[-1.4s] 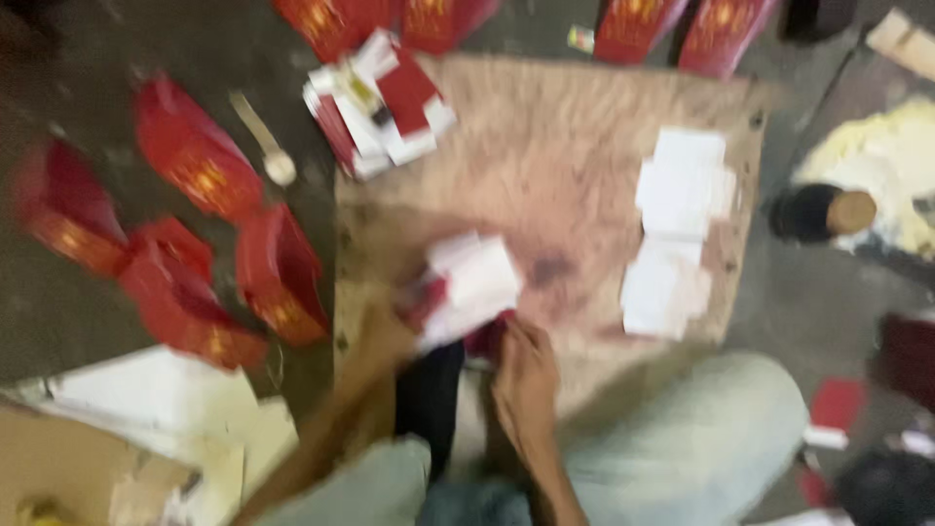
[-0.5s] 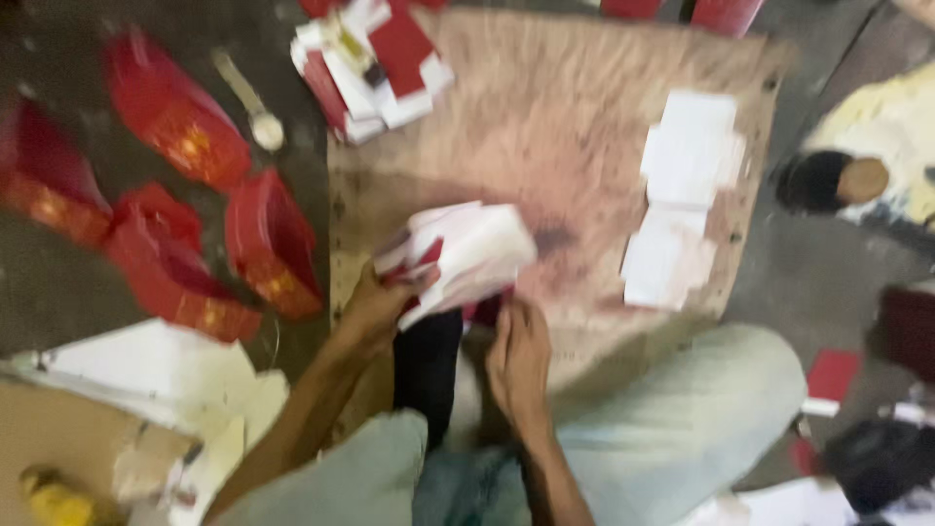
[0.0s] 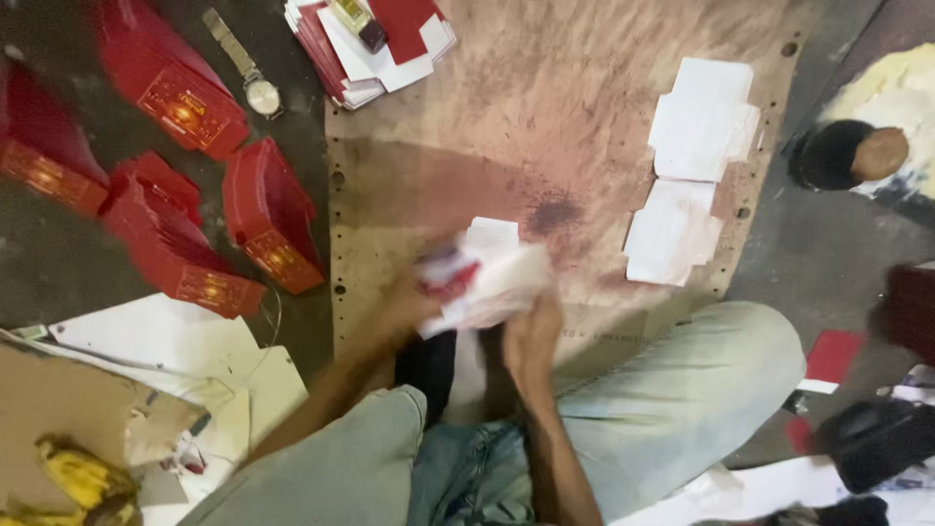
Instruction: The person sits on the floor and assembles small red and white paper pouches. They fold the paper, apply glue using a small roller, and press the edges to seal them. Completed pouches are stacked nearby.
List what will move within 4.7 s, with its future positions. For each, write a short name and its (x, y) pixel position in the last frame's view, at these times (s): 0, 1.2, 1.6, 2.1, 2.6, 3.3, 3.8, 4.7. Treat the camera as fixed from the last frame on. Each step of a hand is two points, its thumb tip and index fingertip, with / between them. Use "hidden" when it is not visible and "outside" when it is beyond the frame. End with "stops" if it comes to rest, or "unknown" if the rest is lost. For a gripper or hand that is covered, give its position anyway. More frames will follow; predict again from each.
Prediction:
bundle of white and red paper blanks: (482, 283) (468, 273) (481, 286) (469, 261) (477, 255) (485, 258) (474, 280) (491, 278)
left hand: (462, 298)/(463, 271) (463, 284)/(459, 254) (461, 287)/(458, 248) (461, 286)/(458, 254) (457, 293)/(455, 270) (455, 280)/(453, 256) (454, 278)/(453, 254) (437, 293)/(431, 263)
right hand: (523, 318)/(521, 313) (524, 305)/(517, 292) (537, 302)/(537, 280) (509, 320)/(510, 303) (522, 312)/(527, 301) (521, 316)/(518, 290) (528, 296)/(520, 279) (518, 321)/(519, 300)

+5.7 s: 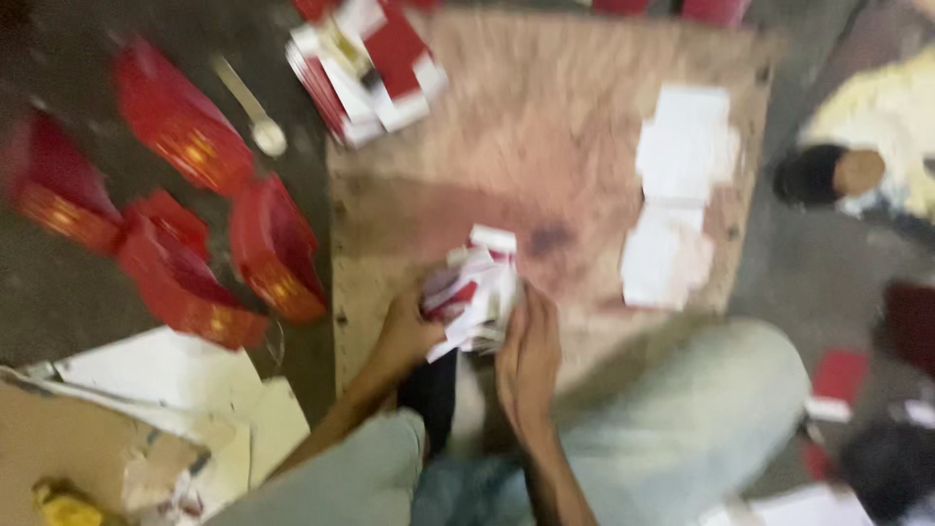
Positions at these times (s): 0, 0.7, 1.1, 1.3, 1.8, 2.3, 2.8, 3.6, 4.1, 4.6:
bundle of white and red paper blanks: (469, 292) (471, 282) (431, 260) (443, 282) (426, 247) (446, 273) (461, 295) (463, 300) (460, 296) (443, 273)
left hand: (453, 300)/(452, 265) (444, 283)/(443, 245) (408, 298)/(404, 260) (410, 294)/(405, 248) (410, 293)/(414, 268) (434, 313)/(433, 284) (433, 322)/(430, 293) (448, 315)/(441, 274) (450, 287)/(444, 262) (441, 300)/(435, 269)
right hand: (508, 307)/(507, 295) (506, 285)/(513, 262) (566, 424)/(573, 392) (508, 345)/(532, 315) (484, 333)/(498, 312) (506, 348)/(504, 321) (502, 350)/(500, 331) (506, 314)/(506, 295) (499, 301)/(501, 281) (505, 331)/(510, 308)

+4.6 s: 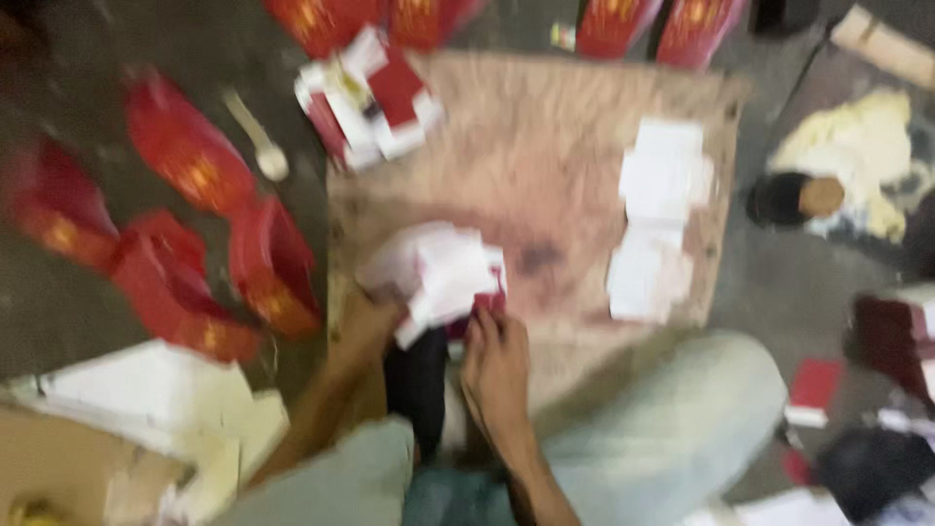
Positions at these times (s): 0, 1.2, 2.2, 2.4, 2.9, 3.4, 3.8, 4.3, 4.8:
left hand: (432, 297)/(426, 271) (438, 277)/(426, 242) (449, 310)/(447, 286) (439, 283)/(439, 268) (442, 319)/(424, 296) (429, 305)/(423, 278) (440, 301)/(435, 287) (437, 312)/(430, 292) (429, 311)/(424, 283)
right hand: (491, 323)/(495, 303) (484, 305)/(487, 285) (485, 320)/(488, 304) (484, 319)/(488, 294) (481, 329)/(485, 320) (485, 341)/(490, 322) (480, 327)/(483, 301) (477, 332)/(486, 304) (481, 343)/(486, 327)

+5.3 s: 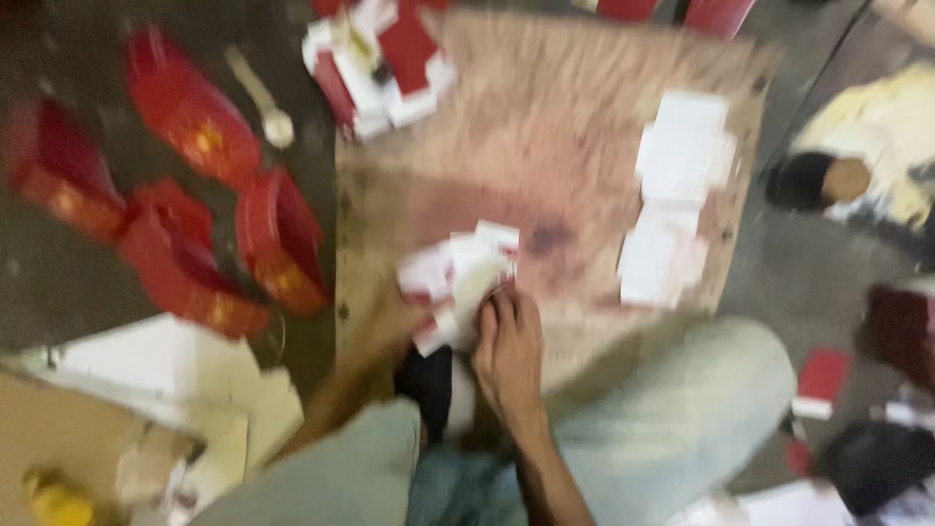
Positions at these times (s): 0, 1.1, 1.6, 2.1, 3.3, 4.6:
bundle of white and red paper blanks: (453, 285) (424, 271) (458, 300) (442, 281) (433, 276) (461, 277)
white paper blank with pink panel: hidden hidden (504, 300) (540, 321) hidden hidden
left hand: (448, 286)/(446, 268) (407, 266)/(401, 256) (426, 298)/(427, 258) (418, 288)/(405, 262) (432, 300)/(420, 275) (450, 284)/(434, 258)
right hand: (488, 320)/(492, 300) (481, 337)/(477, 295) (515, 293)/(513, 300) (558, 317)/(586, 294) (479, 339)/(489, 315) (493, 326)/(501, 293)

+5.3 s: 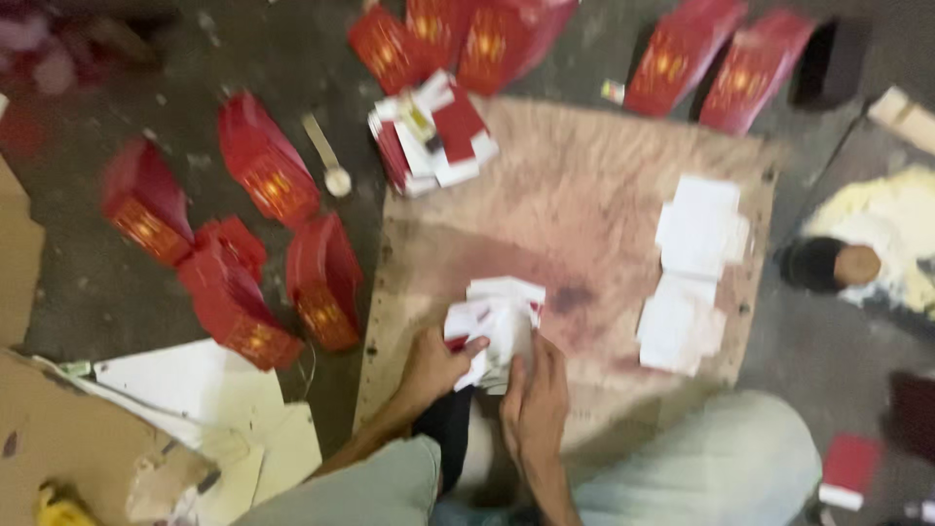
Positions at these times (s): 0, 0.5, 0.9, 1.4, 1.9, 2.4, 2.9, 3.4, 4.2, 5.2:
bundle of white and red paper blanks: (486, 338) (484, 352) (459, 319) (462, 320) (462, 315) (462, 315) (460, 298) (454, 299) (460, 304) (472, 326)
left hand: (470, 305)/(462, 281) (473, 336)/(461, 303) (476, 340)/(473, 320) (461, 361)/(447, 351) (462, 343)/(462, 321) (469, 343)/(458, 335) (467, 331)/(456, 313) (459, 317)/(445, 290) (459, 327)/(446, 303) (465, 318)/(445, 301)
right hand: (511, 347)/(517, 328) (509, 366)/(518, 351) (498, 399)/(515, 366) (499, 405)/(513, 377) (493, 396)/(511, 363) (498, 386)/(510, 356) (501, 373)/(511, 345) (495, 376)/(507, 345) (497, 389)/(506, 361) (494, 357)/(513, 333)

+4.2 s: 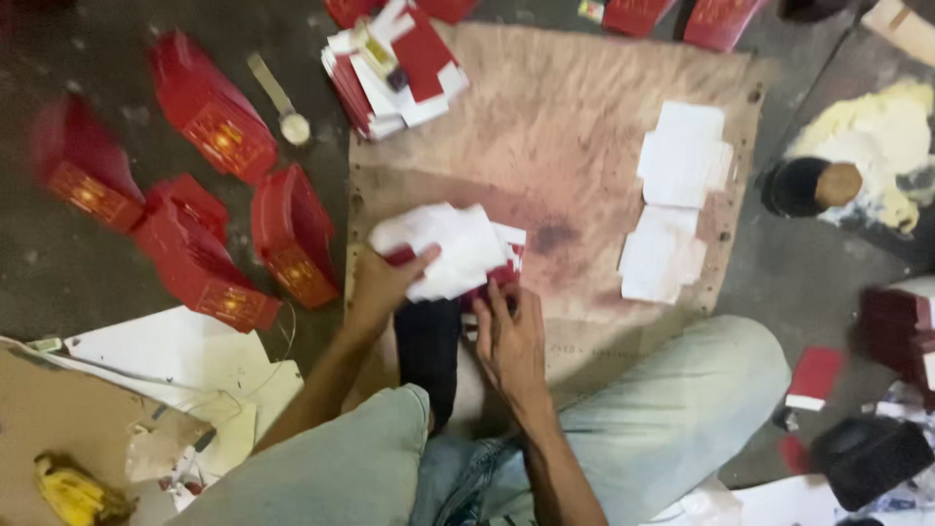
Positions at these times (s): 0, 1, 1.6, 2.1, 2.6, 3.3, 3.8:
bundle of white and red paper blanks: (441, 250) (455, 271) (448, 278) (447, 282) (420, 271) (477, 281) hidden
small stack of folded red and white pouches: (498, 272) (498, 272) (498, 272) (498, 272) (498, 272) (498, 272) (463, 262)
left hand: (441, 273)/(426, 250) (447, 264)/(425, 248) (450, 271)/(433, 254) (439, 252)/(423, 238) (466, 281)/(449, 257) (454, 289)/(443, 257) (465, 306)/(473, 266)
right hand: (484, 332)/(492, 304) (479, 301)/(497, 276) (459, 319)/(474, 284) (482, 294)/(481, 269) (485, 293)/(487, 284) (494, 291)/(507, 282) (484, 275)/(481, 240)

